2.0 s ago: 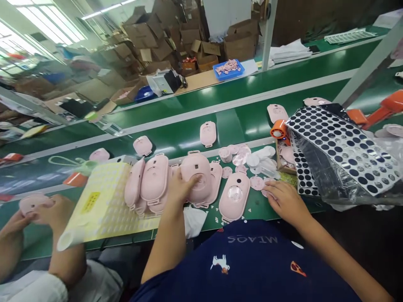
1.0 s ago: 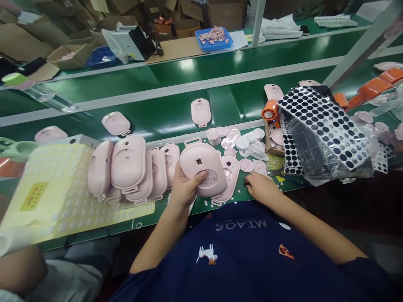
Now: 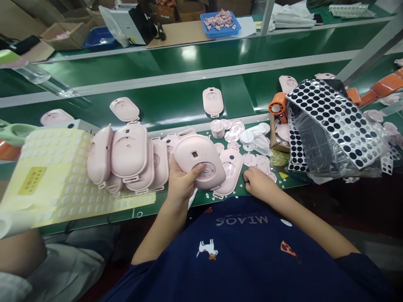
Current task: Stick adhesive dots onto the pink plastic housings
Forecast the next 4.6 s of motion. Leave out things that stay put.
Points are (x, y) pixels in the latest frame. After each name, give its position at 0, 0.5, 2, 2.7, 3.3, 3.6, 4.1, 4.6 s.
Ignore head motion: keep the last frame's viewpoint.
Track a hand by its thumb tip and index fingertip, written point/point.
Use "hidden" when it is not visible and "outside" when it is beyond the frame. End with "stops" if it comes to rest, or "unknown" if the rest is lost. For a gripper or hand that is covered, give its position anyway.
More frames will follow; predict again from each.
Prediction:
pink plastic housing: (200, 161) (205, 162) (219, 161) stops
black adhesive dot: hidden (259, 190) (249, 193) (251, 195) (250, 193) (250, 193) (250, 197) (239, 189)
left hand: (206, 163)/(191, 149) (212, 165)/(195, 149) (252, 198)/(252, 191) (252, 198)/(249, 197) (252, 196)/(250, 195) (252, 196)/(249, 194) (251, 199)/(250, 195) (245, 199)/(240, 187)
right hand: (250, 182)/(246, 183) (266, 197)/(266, 205) (259, 188)/(259, 192) (256, 191)/(257, 198) (257, 189)/(257, 197) (256, 188)/(256, 197) (257, 192)/(260, 201) (265, 179)/(258, 162)

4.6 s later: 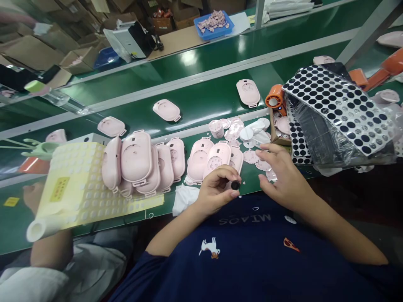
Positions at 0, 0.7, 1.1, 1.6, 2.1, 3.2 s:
pink plastic housing: (217, 159) (217, 159) (217, 159) (217, 159) (219, 165) (231, 169)
black adhesive dot: (235, 185) (241, 193) (244, 196) (246, 199) (247, 174) (242, 168)
left hand: (241, 195)/(235, 184) (241, 202)/(242, 192) (244, 205)/(243, 197) (243, 211)/(245, 199) (213, 165)/(207, 159) (234, 180)/(217, 156)
right hand: (263, 174)/(253, 158) (244, 197)/(237, 186) (245, 199)/(241, 193) (245, 205)/(245, 195) (244, 179)/(246, 173) (247, 168)/(242, 170)

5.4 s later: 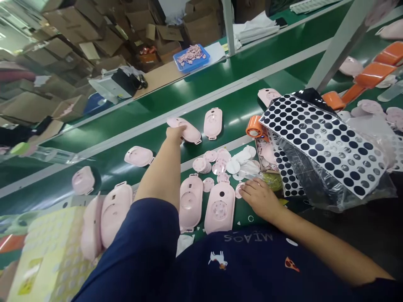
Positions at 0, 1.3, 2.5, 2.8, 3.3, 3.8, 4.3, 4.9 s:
pink plastic housing: (185, 129) (213, 206) (215, 210) (213, 214) (197, 197) (167, 210) (167, 215) (179, 216)
left hand: (188, 124)/(179, 123) (211, 226)/(201, 184) (212, 220)/(200, 185) (205, 225)/(198, 185) (190, 212)/(180, 180) (160, 221)/(148, 198) (159, 226)/(149, 200) (177, 221)/(166, 195)
right hand: (244, 194)/(237, 193) (213, 227)/(215, 214) (234, 222)/(227, 227) (236, 234)/(216, 236) (256, 192)/(249, 188) (239, 185)/(233, 185) (257, 214)/(252, 216) (296, 191)/(281, 186)

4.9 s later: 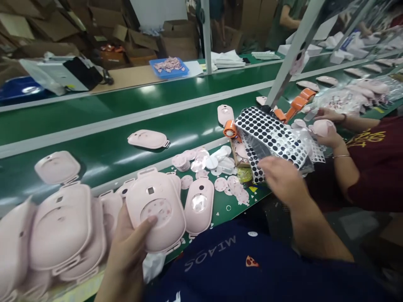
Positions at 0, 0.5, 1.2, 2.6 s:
pink plastic housing: (156, 211) (169, 209) (193, 196) (204, 193)
black adhesive dot: hidden hidden (231, 191) (214, 192)
left hand: (158, 208)/(141, 189) (171, 207)/(153, 187) (199, 198)/(175, 176) (200, 214)/(188, 187)
right hand: (260, 169)/(251, 169) (278, 150)/(277, 152) (235, 193)/(239, 192) (213, 193)/(230, 185)

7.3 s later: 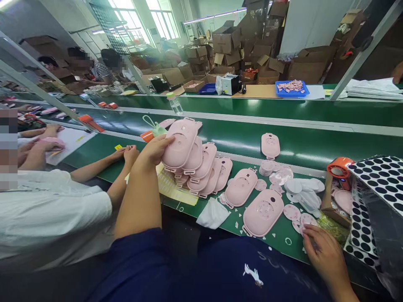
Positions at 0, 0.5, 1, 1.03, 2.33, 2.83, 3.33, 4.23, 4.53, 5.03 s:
pink plastic housing: (263, 212) (263, 212) (263, 212) (263, 212) (266, 211) (249, 126) (254, 133) (264, 145) stops
pink plastic housing: (180, 143) (184, 158) (167, 186) (168, 186) (189, 153) stops
pink plastic housing: (241, 186) (241, 186) (237, 181) (238, 181) (231, 175) stops
white cloth: (213, 214) (213, 214) (213, 214) (213, 214) (213, 214) (213, 214) (213, 214) (217, 208) (276, 289) (196, 216)
left hand: (176, 136)/(174, 138) (166, 164)/(176, 158) (145, 192)/(155, 184) (146, 192)/(156, 183) (262, 210)/(263, 195) (251, 121)/(247, 118) unknown
right hand: (304, 235)/(302, 233) (246, 211)/(246, 195) (244, 199)/(235, 181) (245, 199)/(234, 180) (282, 219)/(280, 209) (292, 221)/(288, 215) (291, 219)/(285, 217) (288, 221)/(285, 219) (294, 232)/(291, 227) (273, 269)/(269, 257)

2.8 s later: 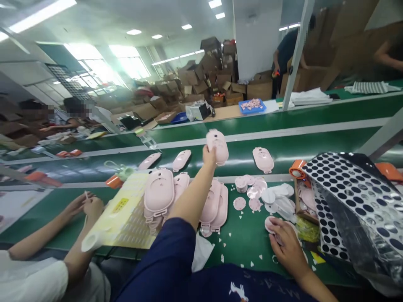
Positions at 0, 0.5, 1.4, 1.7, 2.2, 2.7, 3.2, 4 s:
pink plastic housing: (217, 147) (224, 152) (235, 161) stops
white cloth: (201, 251) (201, 251) (199, 241) outside (173, 262) (214, 265) (240, 227) (234, 230)
right hand: (272, 233)/(267, 228) (271, 231)/(265, 230) (268, 234)/(266, 232) (273, 245)/(270, 240) (270, 296)/(266, 282) unknown

